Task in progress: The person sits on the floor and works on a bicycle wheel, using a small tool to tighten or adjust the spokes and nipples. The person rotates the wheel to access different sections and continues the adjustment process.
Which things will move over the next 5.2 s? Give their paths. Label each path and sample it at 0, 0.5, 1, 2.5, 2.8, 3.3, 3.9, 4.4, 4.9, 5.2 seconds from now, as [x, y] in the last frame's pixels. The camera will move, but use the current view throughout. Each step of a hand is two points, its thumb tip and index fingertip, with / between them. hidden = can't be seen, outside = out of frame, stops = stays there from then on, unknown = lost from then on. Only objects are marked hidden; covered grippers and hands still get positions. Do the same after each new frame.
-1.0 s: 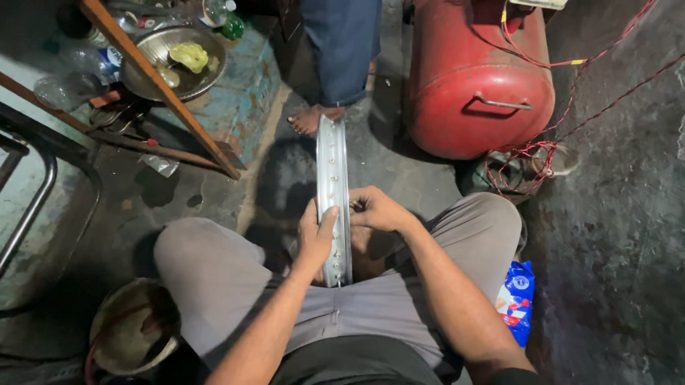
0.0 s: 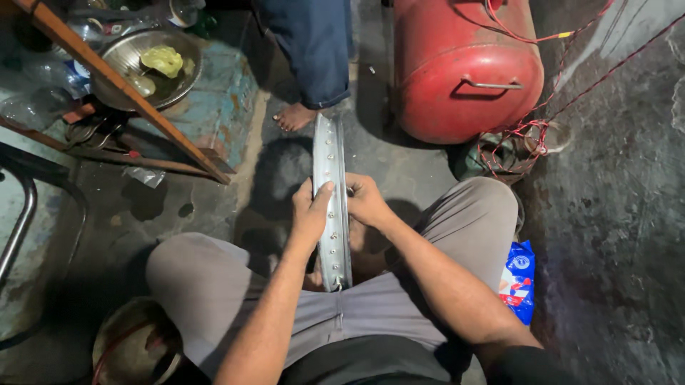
left hand: [329, 184]/[332, 181] [328, 183]/[330, 179] [328, 207]/[323, 203] [317, 179]/[335, 190] [314, 183]/[330, 191] [304, 180]/[336, 189] [325, 195]/[324, 184] [322, 195]/[323, 185] [321, 195]/[321, 188] [311, 203]/[322, 195]
right hand: [329, 199]/[324, 187] [330, 201]/[324, 188] [340, 197]/[339, 190] [342, 170]/[364, 185] [340, 171]/[350, 186] [342, 169]/[351, 184] [335, 206]/[327, 194] [326, 202]/[321, 190] [323, 199]/[321, 188] [327, 203]/[323, 189]

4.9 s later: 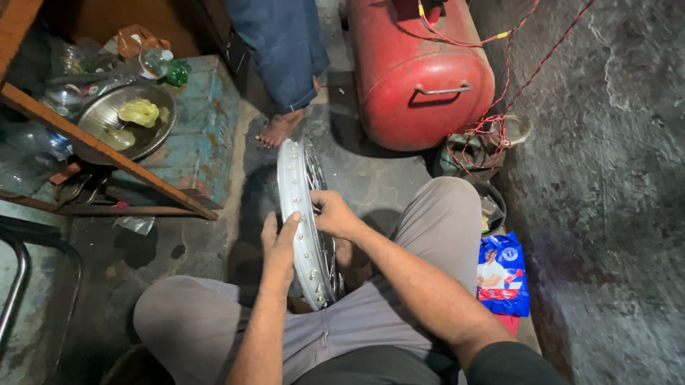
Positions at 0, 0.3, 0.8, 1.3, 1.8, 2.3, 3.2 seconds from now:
left hand: [295, 216]/[296, 210] [288, 226]/[300, 216] [300, 239]/[306, 229] [286, 233]/[298, 225] [282, 230]/[298, 227] [305, 251]/[299, 242] [306, 219]/[314, 220]
right hand: [301, 220]/[299, 209] [305, 224]/[300, 210] [313, 208]/[313, 207] [313, 210]/[316, 207] [312, 209]/[316, 207] [313, 214]/[316, 209] [312, 216]/[304, 208]

